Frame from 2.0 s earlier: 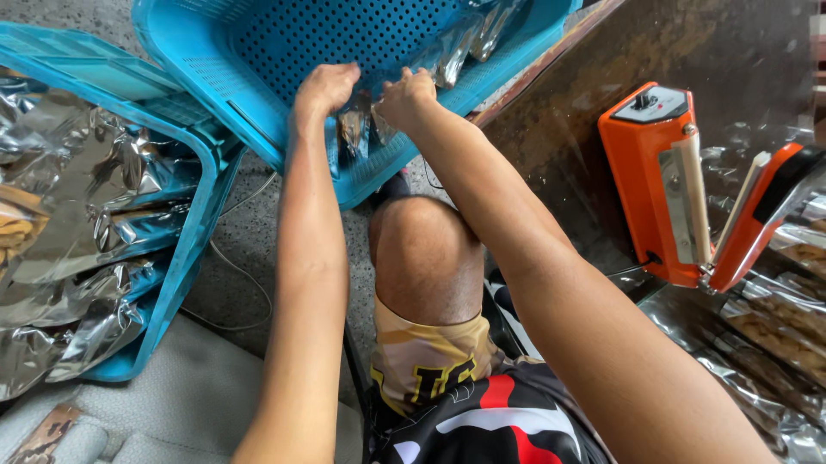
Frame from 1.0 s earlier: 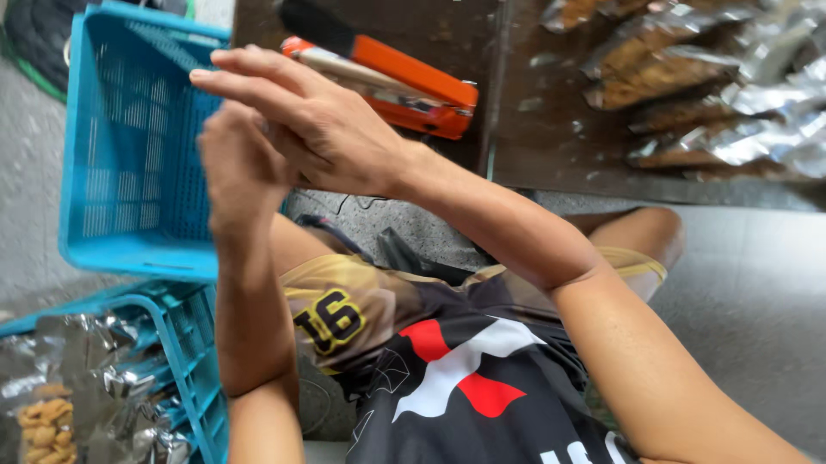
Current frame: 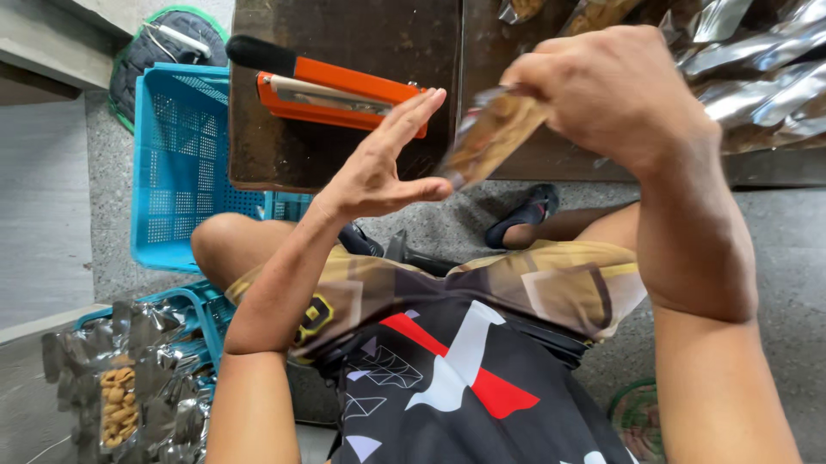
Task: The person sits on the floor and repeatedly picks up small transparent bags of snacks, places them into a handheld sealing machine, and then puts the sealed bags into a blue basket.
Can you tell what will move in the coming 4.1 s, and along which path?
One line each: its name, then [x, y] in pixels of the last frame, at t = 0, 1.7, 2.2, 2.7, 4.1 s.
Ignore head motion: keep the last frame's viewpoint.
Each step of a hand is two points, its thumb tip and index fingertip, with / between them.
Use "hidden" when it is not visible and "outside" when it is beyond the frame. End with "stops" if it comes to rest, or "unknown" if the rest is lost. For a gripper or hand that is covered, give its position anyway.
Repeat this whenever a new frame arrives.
orange heat sealer with black handle: [342, 93] [334, 94] [334, 94] [334, 96] [298, 96]
clear foil snack bag: [493, 134] [326, 143] [323, 143] [324, 144] [153, 147]
left hand: [443, 194]/[433, 98] [301, 136]/[328, 136] [299, 138]/[324, 137] [301, 139]/[326, 132] [125, 137]/[127, 141]
right hand: [541, 87]/[521, 77] [363, 88]/[294, 50] [339, 86]/[305, 58] [340, 89]/[303, 59] unknown

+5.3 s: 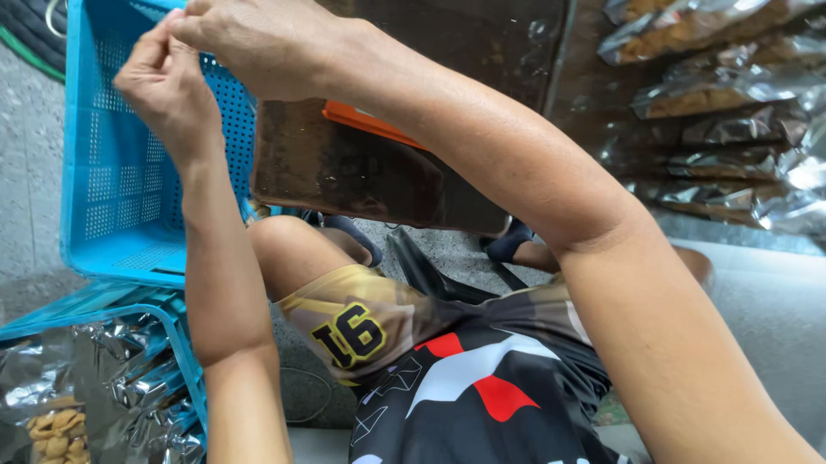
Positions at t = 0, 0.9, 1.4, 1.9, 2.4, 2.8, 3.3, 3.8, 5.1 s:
orange heat sealer with black handle: [368, 122] [368, 122] [368, 122] [393, 114] [416, 106] [425, 109] [422, 106] [412, 107] [441, 103]
clear foil snack bag: hidden hidden [418, 196] [388, 150] [393, 154] [394, 152] [396, 155] [398, 162] [369, 184]
left hand: [186, 32]/[187, 16] [594, 127]/[596, 109] [415, 229]/[410, 162] [373, 155]/[391, 150] [377, 154]/[393, 150] [379, 154]/[391, 147] [381, 154]/[396, 149] [383, 155]/[401, 151] [346, 212]/[370, 168]

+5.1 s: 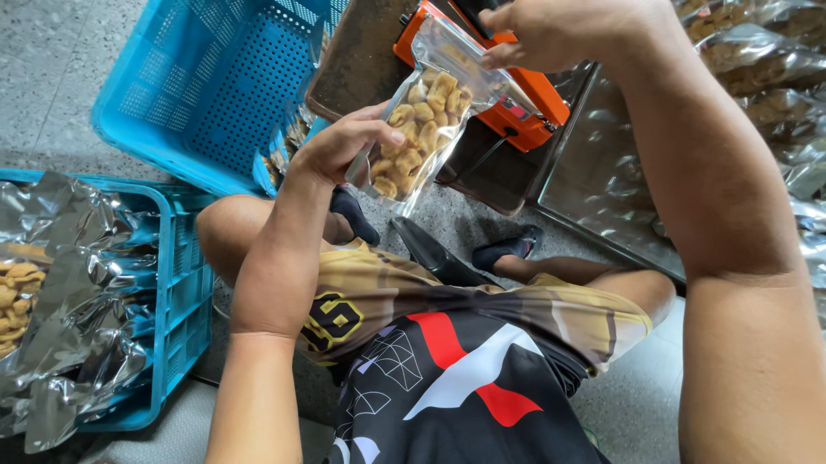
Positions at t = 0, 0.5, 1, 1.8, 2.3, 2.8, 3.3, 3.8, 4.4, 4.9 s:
orange heat sealer with black handle: [503, 77] [491, 72] [491, 72] [491, 72] [491, 72] [491, 72] [491, 72] [484, 73] [480, 73] [472, 75]
clear foil snack bag: [423, 122] [268, 45] [281, 48] hidden hidden hidden hidden hidden hidden hidden
clear foil snack bag: hidden hidden hidden hidden hidden [655, 126] [497, 188] [430, 131] [446, 104] [444, 109]
left hand: [396, 138]/[425, 111] [249, 49]/[227, 15] [256, 32]/[257, 29] outside/[301, 4] [560, 40]/[555, 51] [567, 167]/[585, 103] [483, 193]/[494, 157] [421, 131]/[430, 92] [437, 86]/[453, 72] [437, 91]/[446, 74]

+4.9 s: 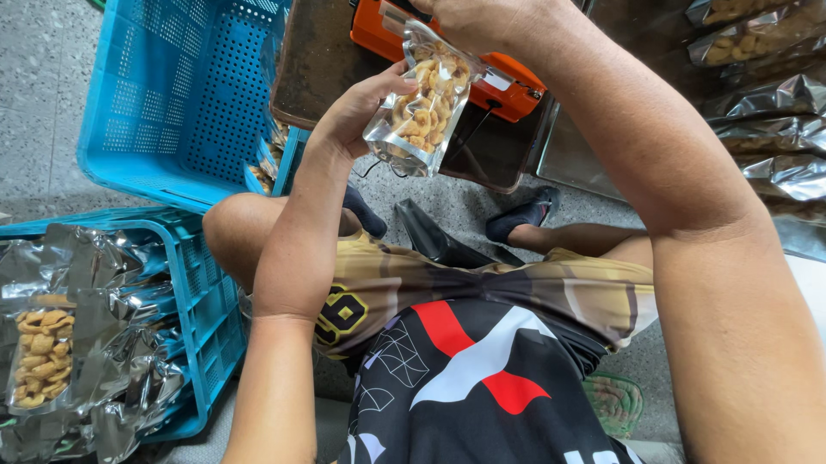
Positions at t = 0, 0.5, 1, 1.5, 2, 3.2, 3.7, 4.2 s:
orange heat sealer with black handle: [452, 54] [448, 52] [449, 52] [450, 54] [472, 50] [452, 39] stops
clear foil snack bag: [423, 101] [424, 107] [426, 107] [425, 106] [434, 133] [261, 115] hidden hidden
left hand: [411, 86]/[421, 61] [413, 86]/[429, 63] [413, 88]/[424, 65] [413, 88]/[425, 66] [414, 139]/[431, 89] [275, 102]/[250, 79] unknown
right hand: [452, 33]/[434, 6] [446, 39]/[425, 6] [438, 44]/[427, 14] [453, 58]/[425, 14] [497, 22]/[492, 9] unknown

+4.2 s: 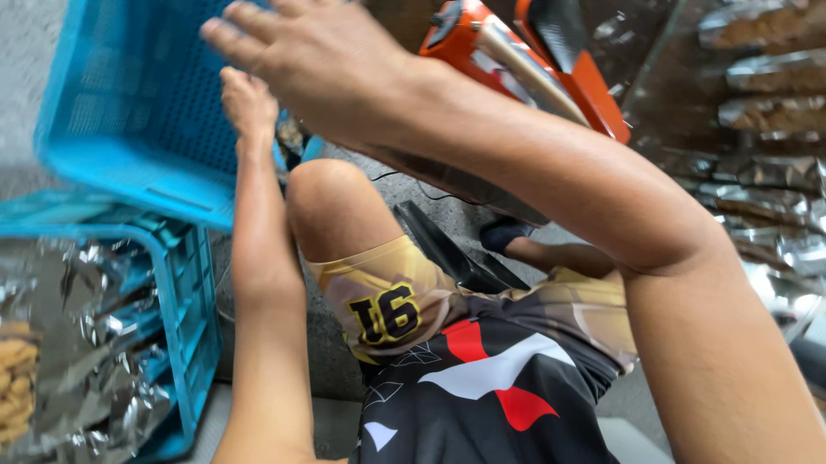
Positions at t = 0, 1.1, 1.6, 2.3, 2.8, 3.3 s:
orange heat sealer with black handle: [536, 64] [536, 64] [536, 64] [536, 64] [567, 86] [549, 79]
clear foil snack bag: hidden hidden hidden [634, 215] [493, 143] [504, 128]
left hand: [248, 67]/[238, 71] [702, 4]/outside [763, 78]/[783, 56] [612, 249]/[630, 169] [474, 160]/[472, 86] [506, 128]/[491, 68]

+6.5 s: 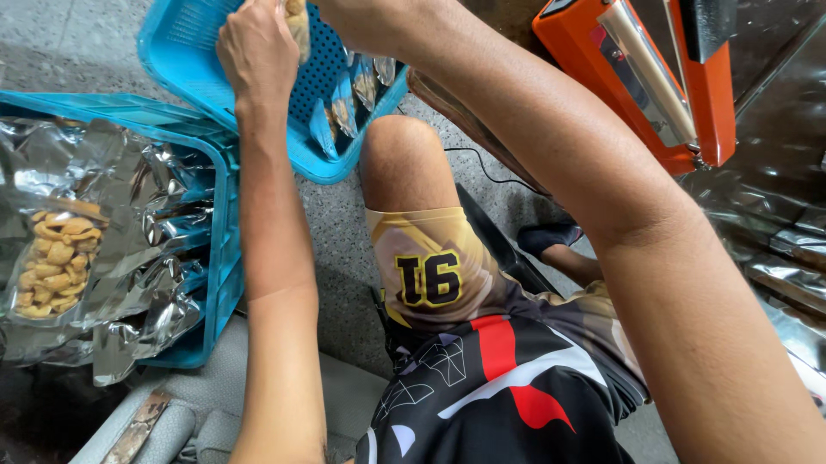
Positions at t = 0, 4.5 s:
left hand: [279, 9]/[274, 7] [614, 106]/[619, 98]

